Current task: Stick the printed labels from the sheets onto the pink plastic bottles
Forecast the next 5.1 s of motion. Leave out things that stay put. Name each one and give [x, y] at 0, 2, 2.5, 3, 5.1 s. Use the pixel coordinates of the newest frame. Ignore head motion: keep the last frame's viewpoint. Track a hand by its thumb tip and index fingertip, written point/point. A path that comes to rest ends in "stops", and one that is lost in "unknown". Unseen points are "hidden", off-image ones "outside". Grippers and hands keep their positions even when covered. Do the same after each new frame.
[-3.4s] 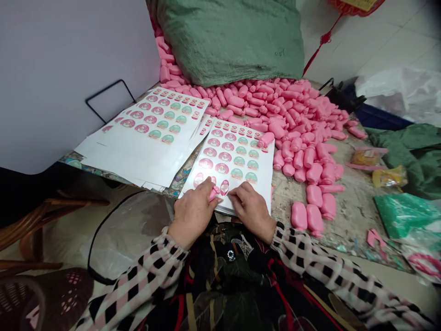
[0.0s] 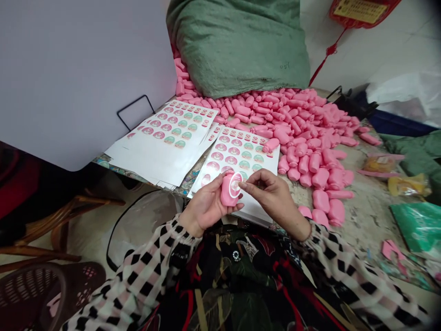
pink plastic bottle: [228, 189] [166, 223] hidden hidden hidden
pink plastic bottle: [305, 213] [305, 213] [300, 211] [248, 217] [195, 215]
small metal blade tool: hidden [327, 207] [299, 213] [263, 221] hidden
left hand: [227, 175]/[235, 172] [169, 217]/[169, 218] [181, 214]/[177, 211] [224, 197]/[238, 210] [206, 208]/[199, 211]
right hand: [242, 184]/[248, 187] [316, 205]/[317, 208] [298, 216]/[305, 209] [254, 224]/[246, 210] unknown

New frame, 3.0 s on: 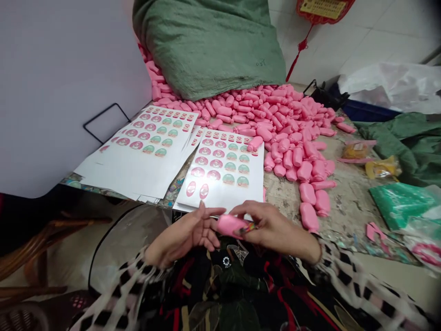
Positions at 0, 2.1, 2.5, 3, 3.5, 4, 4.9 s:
pink plastic bottle: [232, 226] [181, 229] [180, 235] [180, 221] [202, 223] [205, 219] [204, 219]
small metal blade tool: [249, 226] hidden hidden [217, 185] [211, 187] stops
left hand: [207, 206]/[225, 217] [193, 218]/[188, 222] [192, 227]/[185, 224] [189, 219]/[190, 207] [203, 221]/[209, 202] stops

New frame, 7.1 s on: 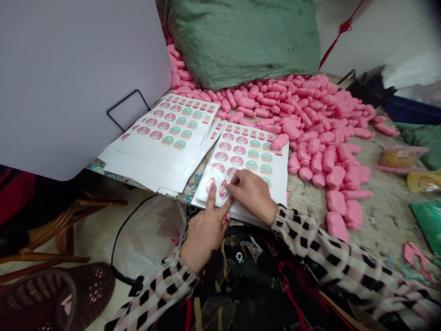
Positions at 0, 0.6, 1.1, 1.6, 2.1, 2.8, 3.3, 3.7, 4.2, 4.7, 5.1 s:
pink plastic bottle: [216, 223] [211, 225] [224, 204] [230, 203] [233, 202] [234, 213] hidden hidden hidden hidden hidden
pink plastic bottle: [337, 227] [337, 227] [337, 227] [337, 227] [337, 227] [337, 227] [336, 227] [309, 213] [220, 230] [210, 218] [217, 210]
pink oval label: [223, 188] [231, 182] [232, 196] [232, 202] [234, 202] [235, 211] hidden hidden hidden hidden hidden
small metal blade tool: hidden hidden hidden hidden hidden [260, 192] [347, 232] [303, 215] [240, 189] [220, 182] [219, 183]
left hand: [225, 218]/[233, 194] [220, 222]/[218, 201] [222, 177]/[235, 183] [230, 176]/[244, 180] [234, 179]/[245, 180] [249, 215]/[242, 200] [184, 231]/[179, 225] [223, 223]/[226, 222] [221, 225]/[229, 217] [211, 221]/[214, 204] [210, 219]/[219, 198]
right hand: [228, 185]/[234, 188] [236, 182]/[243, 185] [241, 193]/[249, 195] [239, 200]/[246, 201] [242, 200]/[248, 202] [250, 194]/[255, 193] [340, 226]/[348, 230] [307, 220]/[309, 209] [243, 195]/[234, 188] [224, 182]/[224, 184] [222, 183]/[223, 185]

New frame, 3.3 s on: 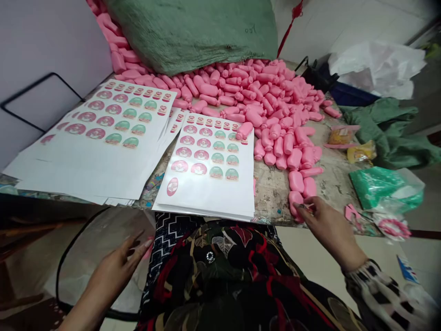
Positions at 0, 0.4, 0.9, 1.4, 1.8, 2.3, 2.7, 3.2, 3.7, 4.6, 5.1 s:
pink plastic bottle: [296, 205] [272, 199] [181, 236] [172, 224] [182, 212] [182, 212] hidden hidden hidden [177, 222] [173, 209]
pink oval label: [172, 187] [172, 187] [172, 187] [172, 187] [172, 187] [172, 187] [172, 187] [172, 187] [173, 188] [187, 182] [183, 201]
small metal blade tool: [305, 208] [268, 200] [201, 187] [183, 181] [182, 182] [182, 185] [182, 187] hidden hidden hidden hidden
left hand: [150, 241]/[146, 235] [185, 227]/[192, 223] [181, 231]/[193, 218] [175, 226]/[177, 207] [177, 223]/[184, 199] [177, 222]/[184, 198] [177, 223]/[184, 199] [179, 220]/[184, 196] [180, 219]/[182, 195] [175, 226]/[178, 201] [165, 184]/[185, 183]
right hand: [299, 204]/[306, 205] [270, 205]/[272, 194] [203, 193]/[196, 186] [187, 181]/[189, 182] [185, 183]/[188, 184] [185, 185]/[187, 187] [184, 187]/[186, 190] [183, 187]/[186, 189] [179, 186]/[186, 188] [193, 180]/[199, 178] [191, 199]/[201, 198]

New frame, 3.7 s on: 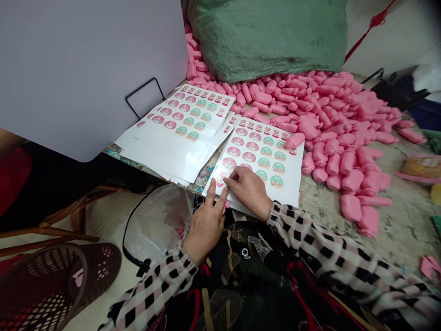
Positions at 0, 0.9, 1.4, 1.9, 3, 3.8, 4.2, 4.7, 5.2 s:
pink plastic bottle: hidden [222, 210] [229, 196] [237, 196] [248, 206] hidden hidden hidden hidden
pink plastic bottle: [350, 207] [350, 207] [350, 207] [350, 207] [350, 207] [349, 203] [347, 203] [261, 196] [235, 186]
pink oval label: [222, 179] [236, 177] [240, 191] [240, 196] [250, 207] hidden hidden hidden hidden
small metal blade tool: hidden hidden hidden hidden [263, 191] hidden hidden hidden [262, 170]
left hand: [222, 209]/[228, 187] [218, 214]/[226, 191] [225, 173]/[239, 176] [235, 172]/[251, 175] [262, 209]/[257, 191] [182, 214]/[175, 211] [206, 217]/[203, 220] [265, 188]/[272, 184] [246, 191]/[245, 183]
right hand: [227, 179]/[232, 182] [243, 176]/[246, 176] [250, 191]/[255, 193] [249, 196]/[254, 199] [256, 195]/[260, 188] [351, 206]/[352, 201] [339, 204]/[351, 196] [271, 197]/[264, 183] [266, 173]/[262, 171]

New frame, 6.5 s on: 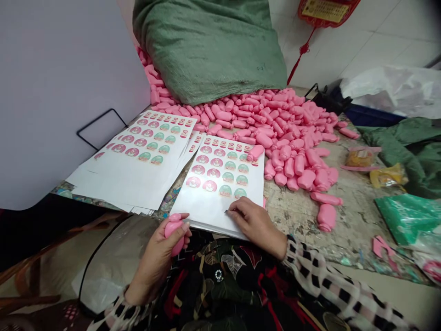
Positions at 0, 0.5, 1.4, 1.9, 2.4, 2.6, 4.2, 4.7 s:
pink plastic bottle: [175, 234] [170, 240] [171, 245] [178, 249] [169, 257] [169, 258] [124, 229] hidden
pink plastic bottle: [256, 153] [256, 153] [260, 172] [293, 203] stops
printed label sheet: [220, 180] [217, 179] [218, 181] [218, 181] [219, 181] [216, 184] [170, 180] hidden
small metal blade tool: [227, 211] [217, 206] [247, 194] [240, 214] [220, 214] [217, 220] [224, 217] [236, 220]
left hand: [190, 224]/[187, 216] [189, 229]/[188, 220] [189, 232]/[186, 225] [192, 235]/[190, 226] [189, 239]/[188, 230] [189, 239]/[188, 231] [150, 215]/[131, 210] unknown
right hand: [233, 212]/[230, 213] [222, 208]/[221, 207] [260, 190]/[247, 181] [244, 219]/[239, 207] [224, 216]/[224, 217] [222, 222]/[221, 222] [231, 219]/[226, 220] [243, 222]/[237, 223]

